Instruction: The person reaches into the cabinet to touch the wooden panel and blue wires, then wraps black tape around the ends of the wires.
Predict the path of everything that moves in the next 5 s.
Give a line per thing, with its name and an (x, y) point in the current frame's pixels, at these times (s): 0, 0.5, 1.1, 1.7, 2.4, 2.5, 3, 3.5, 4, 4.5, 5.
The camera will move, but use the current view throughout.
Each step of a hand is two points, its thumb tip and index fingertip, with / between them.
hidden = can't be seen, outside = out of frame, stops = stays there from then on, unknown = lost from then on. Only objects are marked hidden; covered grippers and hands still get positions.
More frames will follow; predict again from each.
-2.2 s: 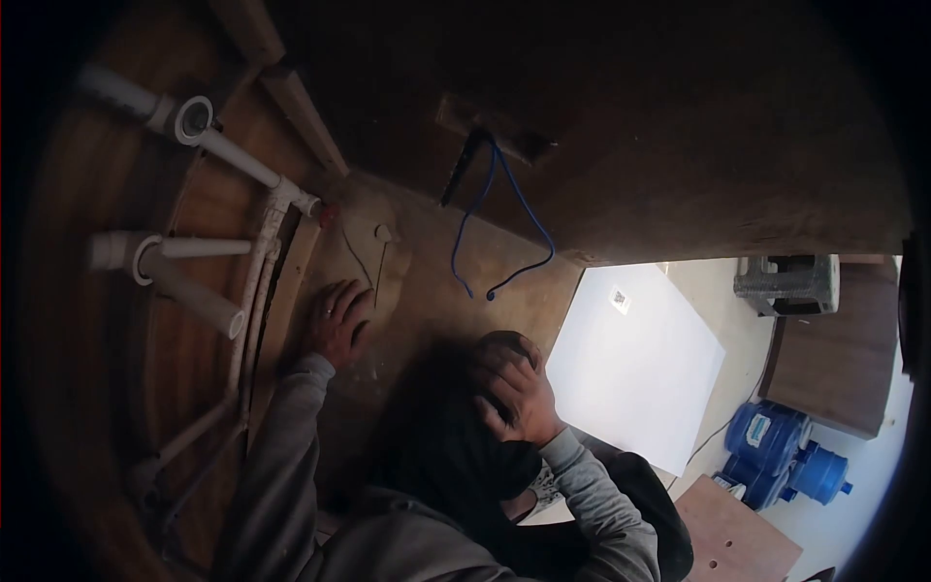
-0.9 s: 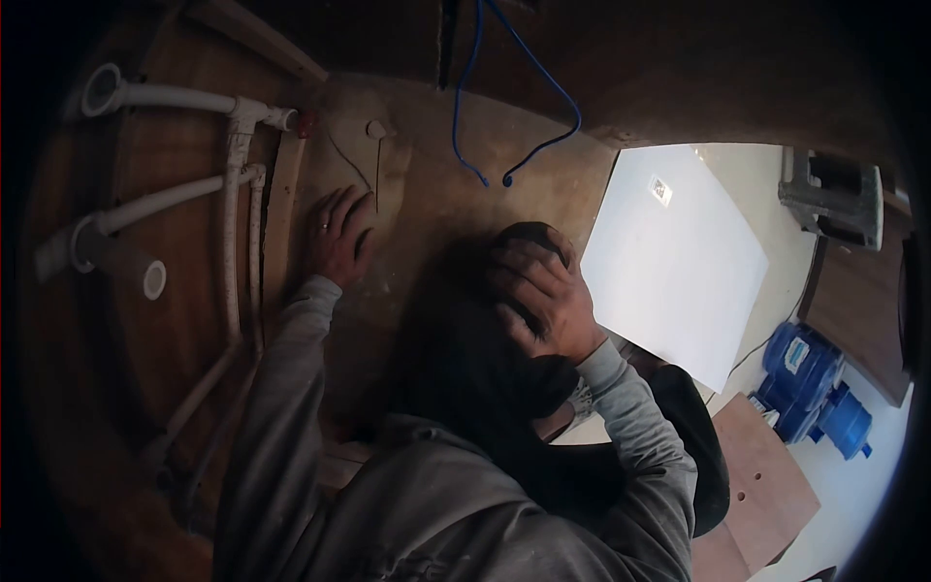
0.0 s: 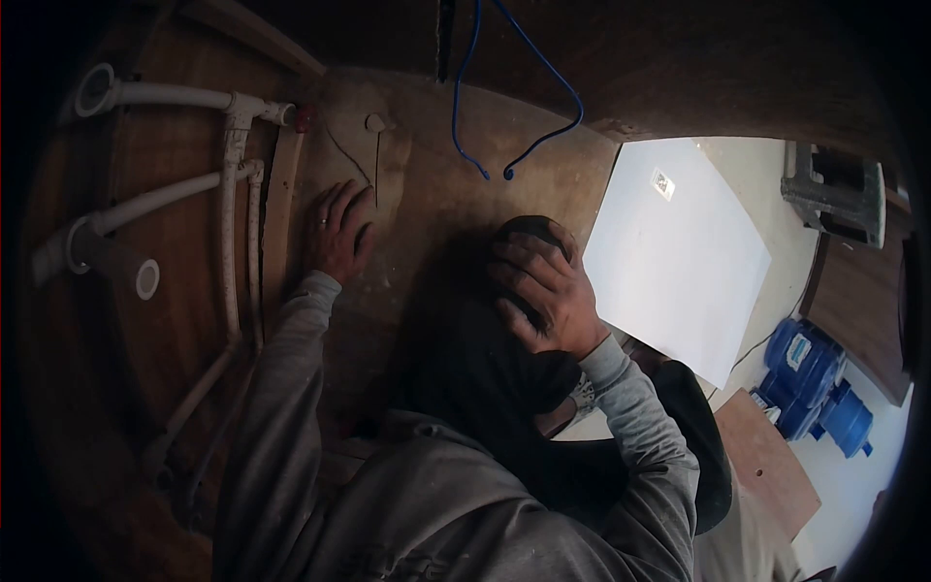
blue wire with looped end: (575, 95) (575, 95) (575, 95) (575, 95) (575, 95) (575, 95) (586, 114) (667, 145) (682, 151) (688, 169) (669, 157)
roll of black electrical tape: hidden hidden hidden (713, 283) (736, 312) (731, 316) (722, 306) (699, 285) (675, 272) (693, 233) (687, 233)
left hand: (368, 226)/(369, 191) (368, 226)/(367, 191) (363, 229)/(359, 196) (359, 226)/(361, 197) (520, 205)/(560, 196) (552, 176)/(579, 174) (569, 181)/(571, 173) (668, 191)/(669, 185) (685, 197)/(680, 187) (678, 216)/(694, 201) (660, 213)/(676, 198)
right hand: (507, 305)/(497, 271) (507, 305)/(496, 271) (499, 316)/(491, 284) (696, 264)/(674, 235) (750, 338)/(749, 305) (747, 344)/(745, 307) (726, 324)/(729, 301) (712, 286)/(690, 279) (697, 268)/(681, 242) (678, 238)/(675, 237) (662, 241)/(676, 231)

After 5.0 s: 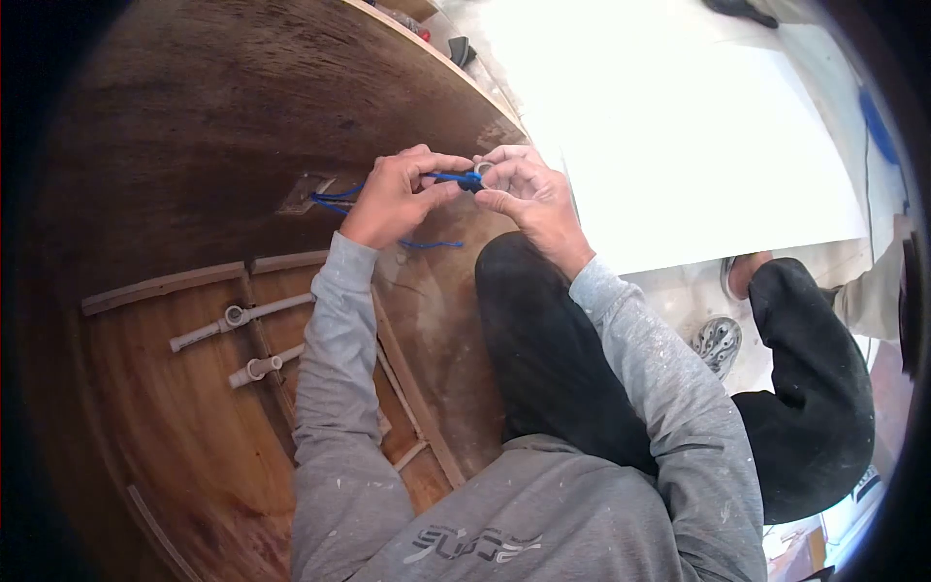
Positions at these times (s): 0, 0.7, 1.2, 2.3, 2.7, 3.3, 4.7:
left hand: (454, 191)/(465, 166) (459, 193)/(461, 177) (458, 169)/(454, 157) (453, 159)/(460, 146) (458, 162)/(464, 150) (455, 154)/(457, 143) (468, 166)/(465, 151)
right hand: (477, 200)/(482, 183) (480, 196)/(482, 181) (493, 172)/(492, 166) (481, 178)/(480, 172) (464, 211)/(477, 192) (504, 175)/(489, 193) (489, 201)/(486, 196)

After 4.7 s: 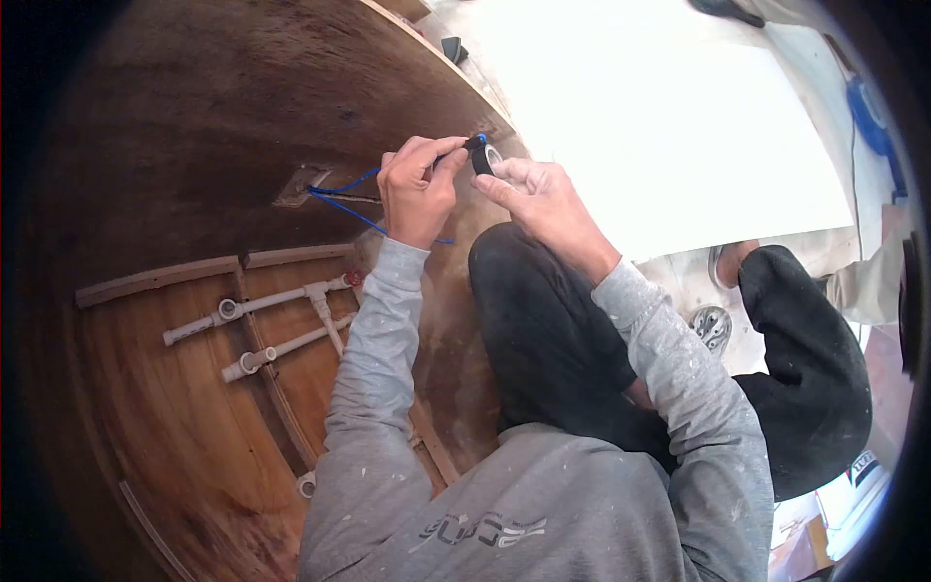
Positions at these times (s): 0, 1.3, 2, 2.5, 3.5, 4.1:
blue wire with looped end: (399, 164) (390, 186) (396, 172) stops
roll of black electrical tape: (486, 162) (466, 170) (459, 175) (477, 137) (459, 160) (471, 151)
left hand: (463, 155)/(460, 141) (447, 171)/(441, 166) (453, 156)/(456, 145) (463, 171)/(458, 161) (468, 174)/(471, 165) (471, 168)/(471, 162)
right hand: (484, 187)/(480, 183) (470, 187)/(467, 178) (460, 195)/(446, 209) (478, 134)/(489, 168) (471, 163)/(461, 162) (487, 138)/(497, 162)

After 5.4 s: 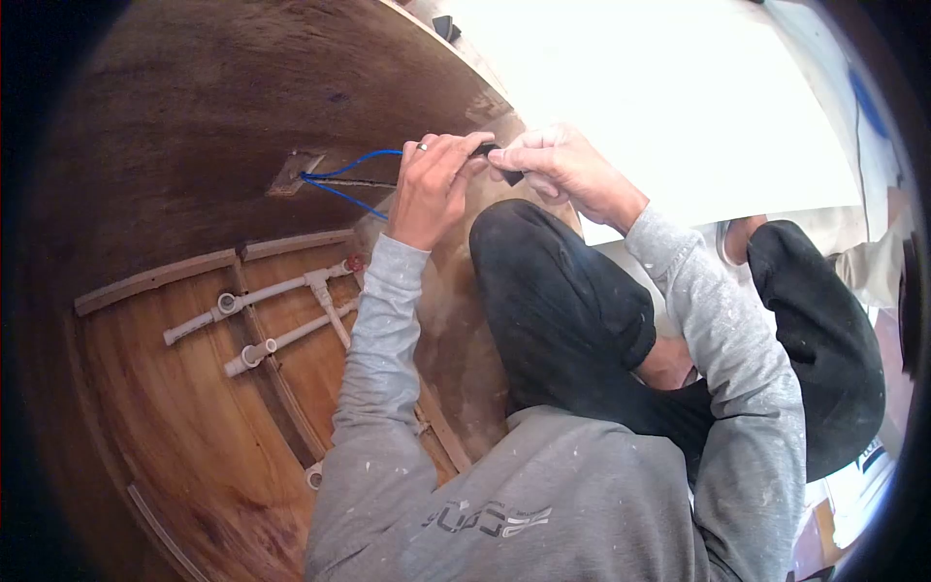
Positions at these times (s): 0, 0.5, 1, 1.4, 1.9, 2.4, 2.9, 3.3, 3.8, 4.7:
blue wire with looped end: (399, 151) (394, 142) (390, 140) (390, 134) (392, 131) (394, 134) (391, 130) (386, 124) (381, 136) (418, 140)
roll of black electrical tape: (511, 167) (489, 116) (480, 112) (493, 111) (500, 114) (507, 113) (531, 127) (551, 140) (577, 158) (583, 178)
left hand: (469, 161)/(488, 138) (466, 141)/(469, 124) (479, 138)/(463, 126) (470, 116)/(461, 102) (479, 110)/(474, 103) (477, 93)/(471, 96) (468, 91)/(467, 94) (467, 88)/(464, 81) (482, 111)/(456, 96) (436, 153)/(421, 137)
right hand: (496, 157)/(503, 180) (509, 92)/(486, 106) (496, 128)/(479, 129) (474, 135)/(488, 111) (483, 122)/(479, 94) (493, 109)/(500, 111) (481, 123)/(484, 114) (491, 198)/(484, 179) (569, 127)/(560, 147) (577, 151)/(572, 159)

